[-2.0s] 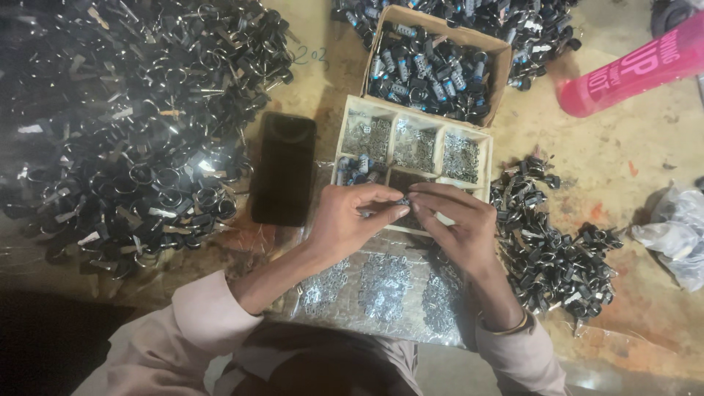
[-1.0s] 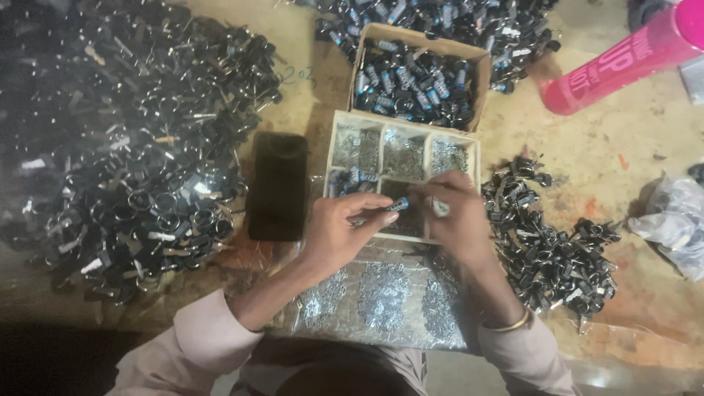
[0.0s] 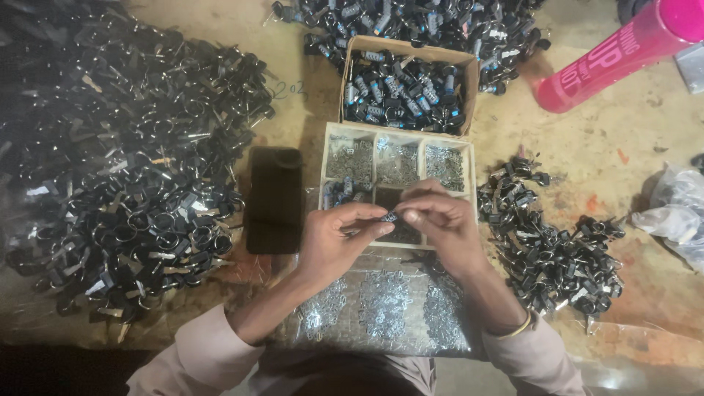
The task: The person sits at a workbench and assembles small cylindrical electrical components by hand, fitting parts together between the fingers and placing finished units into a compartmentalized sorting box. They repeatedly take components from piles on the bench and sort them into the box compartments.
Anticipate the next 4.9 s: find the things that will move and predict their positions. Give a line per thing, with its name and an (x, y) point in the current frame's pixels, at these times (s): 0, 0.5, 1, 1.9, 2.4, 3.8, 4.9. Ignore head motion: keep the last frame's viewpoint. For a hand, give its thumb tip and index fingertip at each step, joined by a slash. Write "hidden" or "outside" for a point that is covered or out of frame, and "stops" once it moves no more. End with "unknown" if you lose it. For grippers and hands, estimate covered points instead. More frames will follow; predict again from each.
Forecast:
right hand: (407, 217)/(402, 208) (400, 225)/(393, 212) (403, 225)/(394, 220) (412, 211)/(412, 202) (404, 220)/(398, 212) (403, 218)/(397, 211) (453, 208)/(448, 182)

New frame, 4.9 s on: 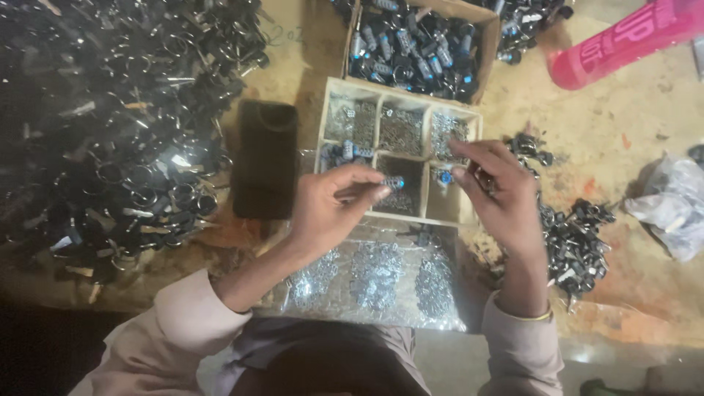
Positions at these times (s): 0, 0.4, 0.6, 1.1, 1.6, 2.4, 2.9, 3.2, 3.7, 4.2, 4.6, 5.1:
grey lock cylinder with blue tip: (392, 183) (385, 179) (364, 189) (310, 269) (348, 310) (369, 324) (346, 313) (350, 309) (358, 309) (319, 301) (346, 306) (355, 305)
left hand: (381, 190)/(382, 178) (377, 184)/(373, 172) (356, 199)/(353, 177) (298, 282)/(297, 261) (341, 324)/(340, 304) (357, 340)/(359, 323) (339, 329)/(336, 307) (341, 324)/(339, 304) (348, 324)/(349, 302) (315, 317)/(310, 299) (339, 323)/(337, 301) (342, 326)/(345, 309)
right hand: (451, 181)/(449, 154) (414, 289)/(438, 290) (368, 315)/(386, 307) (332, 315)/(347, 275) (378, 315)/(377, 305) (393, 327)/(391, 313) (393, 327)/(408, 302) (389, 335)/(389, 326) (367, 320)/(376, 310) (347, 309)/(348, 278) (371, 323)/(371, 311) (366, 324)/(373, 302)

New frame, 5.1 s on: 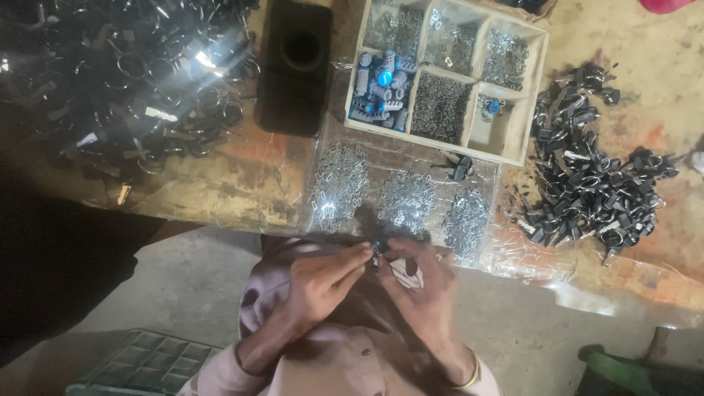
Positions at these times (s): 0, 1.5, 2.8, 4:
left hand: (361, 267)/(366, 250) (368, 269)/(370, 250) (355, 264)/(354, 242) (353, 256)/(353, 238)
right hand: (386, 266)/(396, 246) (395, 266)/(397, 257) (392, 266)/(388, 253) (370, 256)/(370, 241)

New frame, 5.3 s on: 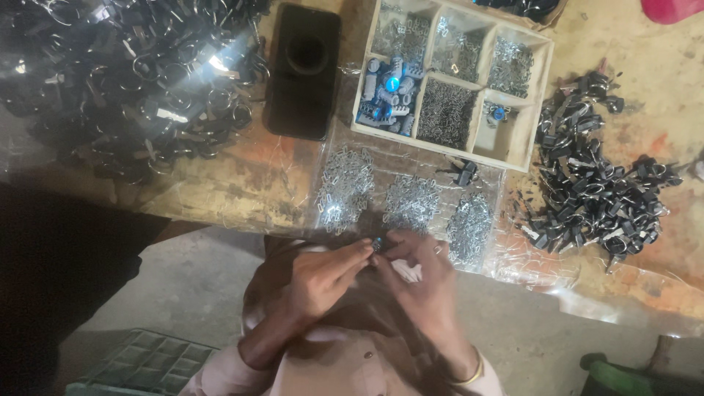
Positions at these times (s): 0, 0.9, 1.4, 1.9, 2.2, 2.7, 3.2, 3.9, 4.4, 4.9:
grey lock cylinder with blue tip: (376, 244) (368, 257) (368, 274) hidden hidden hidden hidden hidden hidden hidden
grey lock cylinder with blue tip: hidden hidden hidden hidden hidden hidden hidden (437, 93) (435, 114) (430, 126)
black-headed keys on a ring: (464, 173) (456, 236) (395, 273) hidden hidden hidden hidden hidden hidden hidden
black-headed keys on a ring: hidden hidden hidden hidden hidden (590, 189) (457, 176) hidden hidden hidden
left hand: (363, 263)/(369, 247) (360, 259)/(367, 247) (372, 281)/(363, 260) (381, 310)/(375, 277) (376, 281)/(376, 250) (384, 125)/(381, 104) (394, 83)/(388, 79) (430, 103)/(437, 83) (426, 127)/(433, 107) (420, 138)/(426, 115)
right hand: (378, 263)/(395, 238) (448, 237)/(457, 225) (387, 283)/(388, 273) (613, 211)/(618, 216) (561, 224)/(575, 212) (585, 207)/(599, 193) (465, 187)/(471, 176) (446, 132)/(451, 119) (447, 128)/(450, 114) (453, 125)/(453, 118)

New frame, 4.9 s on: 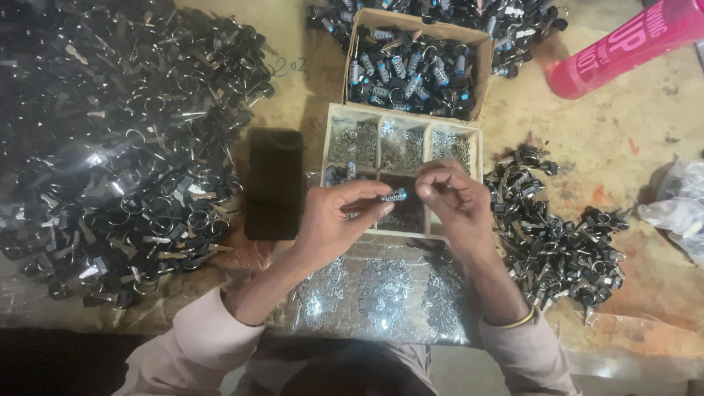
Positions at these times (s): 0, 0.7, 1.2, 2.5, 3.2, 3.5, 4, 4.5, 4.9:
left hand: (387, 208)/(389, 188) (390, 212)/(387, 196) (390, 212)/(387, 196) (391, 216)/(387, 199) (389, 217)/(391, 201) (382, 214)/(385, 200) stops
right hand: (415, 192)/(414, 186) (404, 203)/(399, 194) (401, 202)/(398, 196) (404, 206)/(398, 199) (412, 207)/(418, 200) (402, 211)/(396, 203) (407, 204)/(400, 191) (408, 195)/(412, 192) (400, 200)/(396, 196)

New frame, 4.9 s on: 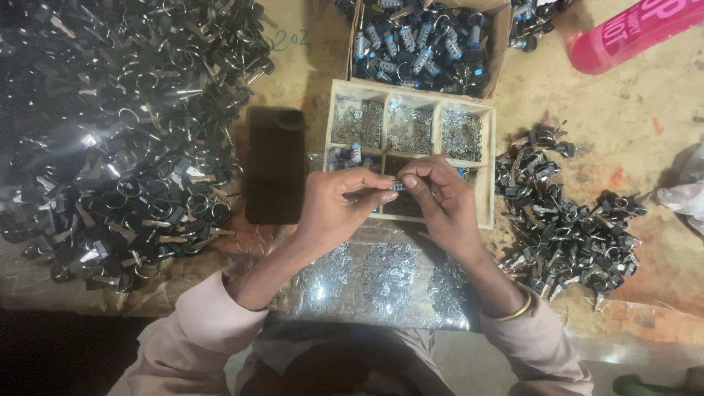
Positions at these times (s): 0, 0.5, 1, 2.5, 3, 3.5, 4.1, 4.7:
grey lock cylinder with blue tip: (397, 186) (402, 182) (400, 184) (401, 172) (352, 228) (320, 312) (330, 314) (351, 312)
left hand: (389, 194)/(389, 184) (391, 191)/(390, 180) (388, 192)/(387, 183) (390, 179)/(390, 170) (335, 242)/(332, 226) (313, 330)/(303, 317) (326, 325)/(319, 305) (346, 324)/(340, 306)
right hand: (407, 182)/(403, 178) (416, 186)/(417, 175) (421, 176)/(423, 169) (404, 366)/(396, 349) unknown

